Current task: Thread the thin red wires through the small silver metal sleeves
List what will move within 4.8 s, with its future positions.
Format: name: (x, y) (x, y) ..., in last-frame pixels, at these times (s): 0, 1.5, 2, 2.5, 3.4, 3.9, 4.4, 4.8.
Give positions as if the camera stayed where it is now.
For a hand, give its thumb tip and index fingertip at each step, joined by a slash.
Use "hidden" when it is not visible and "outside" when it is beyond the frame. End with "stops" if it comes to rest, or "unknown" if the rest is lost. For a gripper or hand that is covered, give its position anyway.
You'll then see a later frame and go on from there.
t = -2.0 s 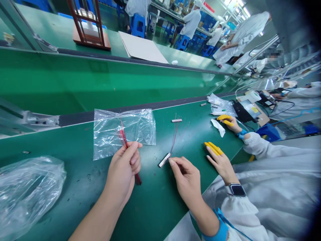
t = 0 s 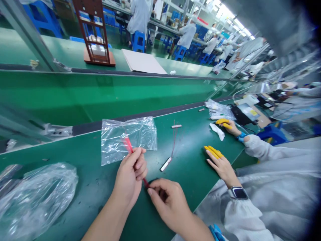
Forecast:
bundle of thin red wires: (135, 161) hidden hidden hidden (158, 176) (159, 177) (158, 176) (149, 167)
single thin red wire: hidden hidden hidden hidden hidden (177, 152) (176, 152) (176, 146)
right hand: (149, 191)/(146, 194) (181, 187)/(174, 180) unknown

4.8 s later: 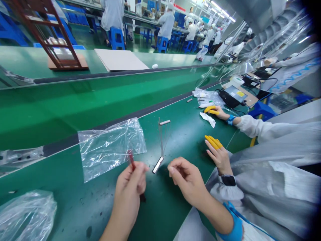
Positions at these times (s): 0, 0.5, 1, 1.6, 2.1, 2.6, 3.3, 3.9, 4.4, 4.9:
bundle of thin red wires: (136, 174) (123, 173) (123, 173) (122, 174) (122, 176) (104, 174) (118, 171) (134, 175) (139, 178) (119, 173)
single thin red wire: hidden hidden hidden hidden hidden hidden (130, 155) (146, 152) (155, 147) (164, 144)
left hand: (143, 161)/(147, 173) (126, 156)/(129, 166) (126, 156)/(129, 165) (123, 157)/(126, 165) (121, 157)/(124, 165) (104, 156)/(107, 164) (127, 160)/(137, 163) (146, 169)/(148, 180) (156, 177)/(152, 189) (125, 153)/(128, 163)
right hand: (168, 168)/(168, 174) (164, 167)/(163, 171) (163, 167)/(162, 172) (163, 168)/(163, 166) (146, 203)/(148, 202) (186, 204)/(185, 215) (141, 172)/(142, 182) (145, 180)/(150, 188) (157, 170)/(157, 176) (165, 168)/(165, 172)

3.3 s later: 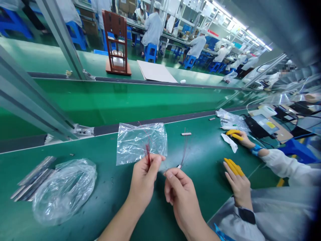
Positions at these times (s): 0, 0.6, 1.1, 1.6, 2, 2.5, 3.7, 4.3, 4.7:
bundle of thin red wires: (149, 163) (161, 170) (165, 175) (148, 165) (147, 163) (147, 163) (150, 168) (144, 164) (135, 169)
single thin red wire: (159, 153) (174, 154) (182, 152) (186, 153) (188, 150) (186, 150) hidden hidden hidden
left hand: (160, 155)/(164, 161) (173, 169)/(172, 179) (180, 178)/(175, 188) (155, 149)/(156, 159) (153, 151)/(155, 159) (152, 151)/(155, 159) (155, 152)/(156, 159) (145, 148)/(146, 154) (144, 152)/(144, 159)
right hand: (167, 170)/(164, 180) (172, 177)/(172, 187) (183, 172)/(179, 179) (184, 175)/(182, 180) (182, 174)/(179, 178) (181, 174)/(178, 179) (164, 198)/(164, 198) (175, 210)/(175, 221) (197, 206)/(193, 220)

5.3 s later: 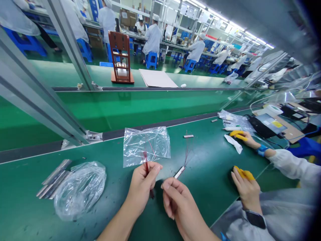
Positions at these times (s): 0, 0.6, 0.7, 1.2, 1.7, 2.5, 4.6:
bundle of thin red wires: (148, 173) (156, 176) (157, 178) (150, 173) (150, 172) (149, 172) (136, 163)
single thin red wire: (154, 159) (162, 164) (162, 166) (189, 154) (189, 152) (190, 152) hidden
left hand: (159, 163)/(161, 170) (171, 174)/(169, 188) (173, 175)/(172, 187) (157, 158)/(158, 165) (156, 159)/(157, 165) (154, 159)/(157, 165) (136, 151)/(136, 155)
right hand: (163, 180)/(164, 192) (164, 188)/(166, 198) (165, 191)/(167, 201) (186, 173)/(183, 178) (184, 174)/(181, 179) (184, 175)/(181, 179) (198, 204)/(201, 214)

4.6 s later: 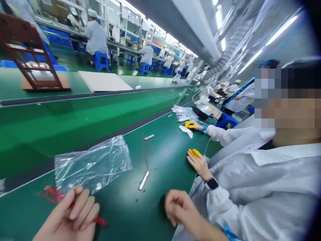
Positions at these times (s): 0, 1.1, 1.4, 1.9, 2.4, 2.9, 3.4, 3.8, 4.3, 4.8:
bundle of thin red wires: (74, 206) (113, 211) (117, 212) (118, 209) (102, 206) (102, 206) (101, 206) (100, 207) (100, 208) (98, 210)
single thin red wire: hidden hidden (144, 165) (162, 169) (148, 157) stops
left hand: (72, 188)/(72, 195) (132, 196)/(133, 207) (136, 197)/(136, 206) (133, 196)/(130, 213) (109, 185)/(110, 197) (109, 184)/(111, 196) (110, 184)/(111, 195) (109, 185)/(109, 196) (109, 186)/(109, 196) (106, 187)/(107, 197)
right hand: (163, 209)/(169, 216) (128, 214)/(132, 223) (137, 197)/(136, 206) (149, 194)/(150, 200) (148, 185)/(148, 189) (147, 185)/(147, 191) (145, 186)/(145, 192) (146, 195)/(148, 200) (128, 236)/outside (125, 240)/outside

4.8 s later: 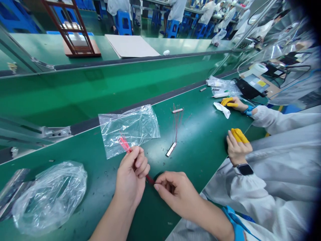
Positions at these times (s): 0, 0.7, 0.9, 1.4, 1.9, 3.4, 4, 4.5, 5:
bundle of thin red wires: (136, 161) (135, 161) (134, 161) (111, 158) (170, 177) (165, 177) (162, 173) (154, 169) (139, 161)
single thin red wire: hidden hidden hidden hidden (188, 155) (186, 145) (208, 151) (182, 132) (178, 129)
left hand: (141, 145)/(142, 153) (142, 146)/(141, 154) (141, 146)/(141, 154) (116, 141)/(118, 148) (190, 175)/(187, 182) (180, 173)/(177, 183) (179, 172)/(174, 182) (165, 157)/(163, 169) (140, 147)/(144, 157)
right hand: (155, 187)/(156, 192) (159, 183)/(158, 190) (160, 184)/(160, 191) (223, 184)/(224, 192) (193, 180)/(193, 195) (191, 168)/(189, 173) (185, 167)/(182, 171) (182, 158)/(182, 163) (176, 153)/(176, 157)

